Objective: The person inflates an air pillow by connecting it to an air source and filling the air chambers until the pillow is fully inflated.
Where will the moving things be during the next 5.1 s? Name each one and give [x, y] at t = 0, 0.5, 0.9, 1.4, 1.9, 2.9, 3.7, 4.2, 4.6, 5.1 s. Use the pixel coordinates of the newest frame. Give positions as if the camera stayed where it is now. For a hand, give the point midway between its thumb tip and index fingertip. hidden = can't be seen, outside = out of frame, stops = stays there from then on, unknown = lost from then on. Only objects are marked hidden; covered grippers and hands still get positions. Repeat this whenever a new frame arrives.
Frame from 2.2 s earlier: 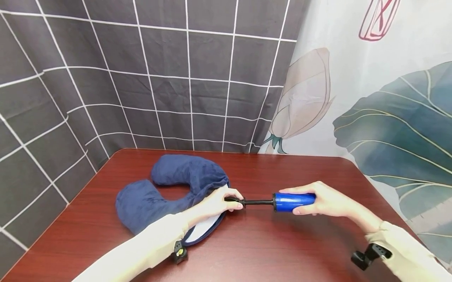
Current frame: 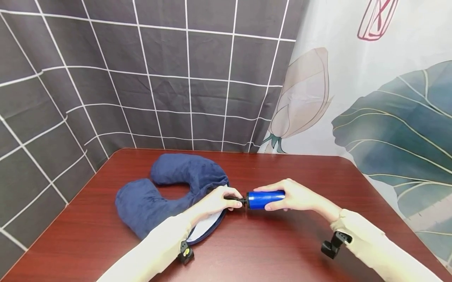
blue hand air pump: [262, 201] [271, 201] [295, 199] [273, 199] [262, 200] [289, 196] [263, 198] [286, 195] [295, 196] [264, 200]
right hand: [264, 200] [276, 201] [305, 198] [278, 199] [266, 199] [299, 196] [268, 198] [297, 195] [306, 196] [266, 201]

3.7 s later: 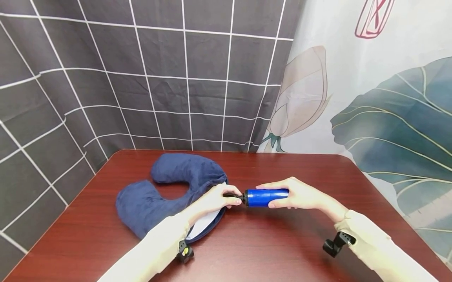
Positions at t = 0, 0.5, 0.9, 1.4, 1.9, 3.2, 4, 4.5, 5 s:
blue hand air pump: [262, 197] [285, 195] [294, 195] [263, 199] [262, 201] [259, 197] [291, 193] [279, 195] [259, 196]
right hand: [267, 198] [296, 194] [305, 195] [266, 201] [262, 202] [259, 199] [296, 195] [281, 197] [260, 197]

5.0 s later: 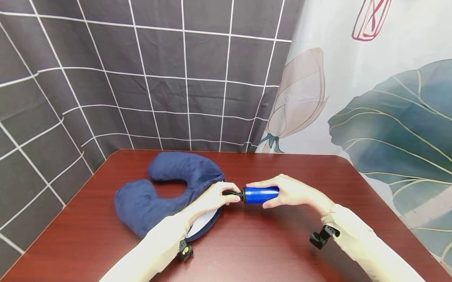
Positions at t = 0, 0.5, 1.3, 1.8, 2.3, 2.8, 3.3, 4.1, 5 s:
blue hand air pump: [258, 196] [279, 195] [273, 198] [261, 197] [285, 193] [287, 193] [257, 193] [290, 187] [257, 190]
right hand: [258, 196] [283, 196] [275, 199] [263, 199] [291, 195] [293, 194] [259, 194] [297, 188] [260, 191]

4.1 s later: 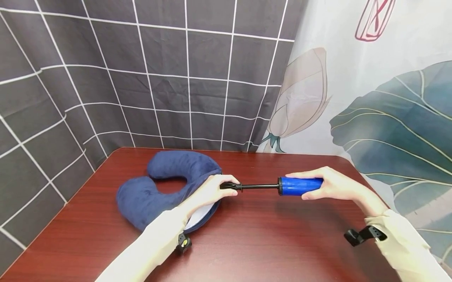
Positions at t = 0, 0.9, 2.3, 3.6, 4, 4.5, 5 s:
blue hand air pump: [291, 186] [258, 190] [281, 191] [295, 192] [274, 193] [263, 192] [291, 191]
right hand: [298, 188] [261, 191] [287, 191] [305, 194] [278, 194] [267, 193] [301, 192]

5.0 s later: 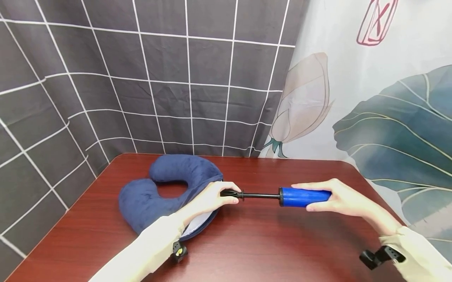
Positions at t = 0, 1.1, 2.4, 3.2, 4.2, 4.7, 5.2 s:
blue hand air pump: [293, 197] [258, 200] [268, 197] [286, 195] [257, 195] [269, 194] [292, 194]
right hand: [304, 199] [257, 201] [266, 198] [289, 197] [255, 196] [269, 196] [297, 196]

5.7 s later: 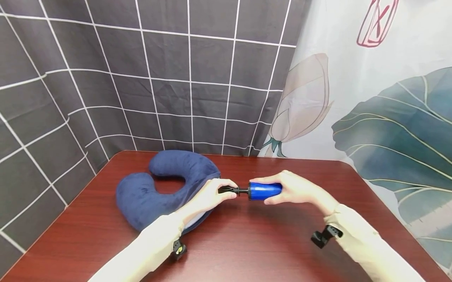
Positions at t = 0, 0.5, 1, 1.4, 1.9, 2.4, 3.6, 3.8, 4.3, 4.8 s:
blue hand air pump: [262, 191] [259, 191] [291, 190] [284, 189] [254, 188] [264, 189] [254, 188] [255, 187] [278, 189] [288, 188]
right hand: [261, 193] [260, 193] [296, 192] [288, 190] [254, 190] [265, 190] [255, 190] [255, 190] [282, 190] [293, 189]

